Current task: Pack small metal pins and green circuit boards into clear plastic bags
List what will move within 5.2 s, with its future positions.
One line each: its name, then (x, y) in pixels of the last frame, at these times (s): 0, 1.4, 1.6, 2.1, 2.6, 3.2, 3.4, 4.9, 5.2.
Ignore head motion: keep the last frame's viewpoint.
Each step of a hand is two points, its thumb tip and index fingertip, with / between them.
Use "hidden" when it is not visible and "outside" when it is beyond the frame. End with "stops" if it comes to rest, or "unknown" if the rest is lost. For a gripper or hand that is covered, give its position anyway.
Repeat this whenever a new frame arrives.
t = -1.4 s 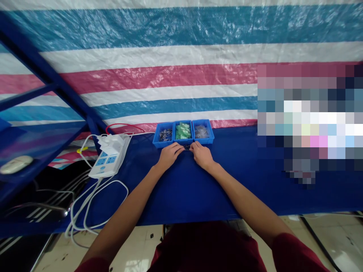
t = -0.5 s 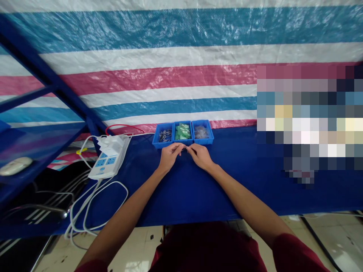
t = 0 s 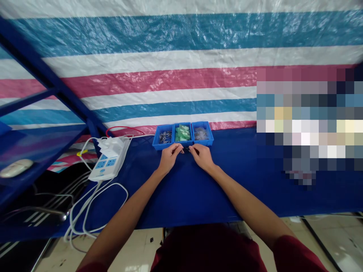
left hand: (182, 147)/(183, 150) (184, 149)/(181, 149) (185, 150)/(181, 150) (184, 149)/(183, 149) (177, 146)/(178, 145) (166, 139)/(167, 139) (176, 145)/(178, 144) (181, 145)/(180, 147) (181, 145)/(180, 147)
right hand: (190, 147)/(190, 154) (186, 152)/(184, 151) (186, 152)/(184, 152) (190, 147)/(188, 150) (192, 145)/(191, 148) (198, 151)/(197, 151) (197, 152)/(195, 151) (187, 150)/(189, 157) (188, 149)/(189, 156)

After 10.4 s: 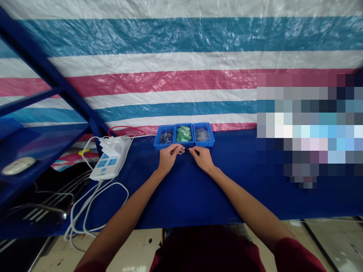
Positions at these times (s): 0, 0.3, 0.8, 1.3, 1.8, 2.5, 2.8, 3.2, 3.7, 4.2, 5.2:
left hand: (181, 147)/(183, 147) (181, 147)/(185, 143) (183, 149)/(188, 148) (184, 149)/(185, 148) (183, 148)/(183, 153) (168, 141)/(166, 143) (167, 140)/(167, 143) (162, 150)/(159, 151) (157, 158)/(159, 158) (159, 156)/(161, 152) (175, 155)/(171, 156)
right hand: (190, 149)/(190, 155) (191, 148)/(191, 155) (191, 147)/(191, 154) (187, 152)/(185, 153) (188, 150)/(190, 160) (189, 148)/(189, 159) (188, 149)/(189, 159) (188, 149)/(189, 159) (188, 150)/(189, 159) (188, 150)/(189, 159) (199, 147)/(195, 146)

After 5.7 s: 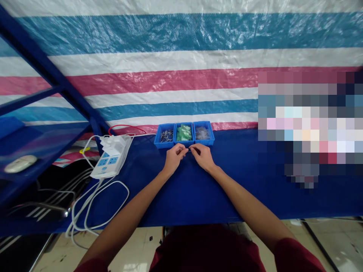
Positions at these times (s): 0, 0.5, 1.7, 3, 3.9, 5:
right hand: (192, 148)/(188, 150) (192, 146)/(190, 149) (199, 150)/(195, 146) (192, 148)/(191, 150) (192, 145)/(192, 154) (189, 149)/(188, 151)

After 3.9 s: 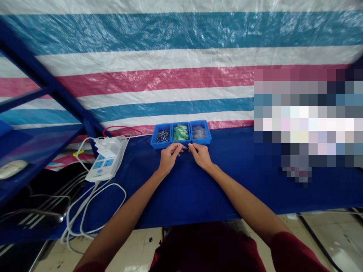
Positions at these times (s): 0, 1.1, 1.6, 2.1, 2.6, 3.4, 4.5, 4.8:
left hand: (181, 146)/(184, 146) (181, 147)/(183, 145) (151, 128)/(154, 130) (180, 150)/(178, 150) (180, 151)/(178, 152) (184, 148)/(184, 146) (169, 139)/(171, 139) (182, 151)/(184, 148)
right hand: (189, 145)/(190, 154) (186, 148)/(185, 151) (190, 144)/(188, 150) (189, 146)/(188, 152) (188, 147)/(188, 153) (188, 146)/(187, 150) (195, 145)/(193, 147) (197, 149)/(195, 149)

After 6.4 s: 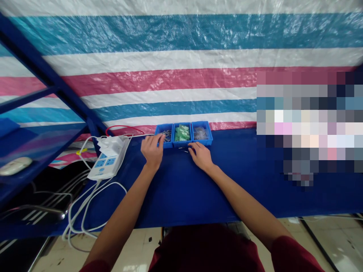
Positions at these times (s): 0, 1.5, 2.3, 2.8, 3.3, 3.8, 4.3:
left hand: (165, 137)/(164, 136) (182, 147)/(183, 149) (179, 148)/(180, 147) (181, 152)/(179, 152) (181, 151)/(181, 152) (182, 148)/(183, 150) (183, 147)/(185, 146)
right hand: (190, 148)/(187, 146) (189, 147)/(188, 152) (188, 147)/(188, 154) (190, 147)/(188, 152) (188, 150)/(187, 152) (190, 146)/(188, 150) (189, 147)/(185, 148)

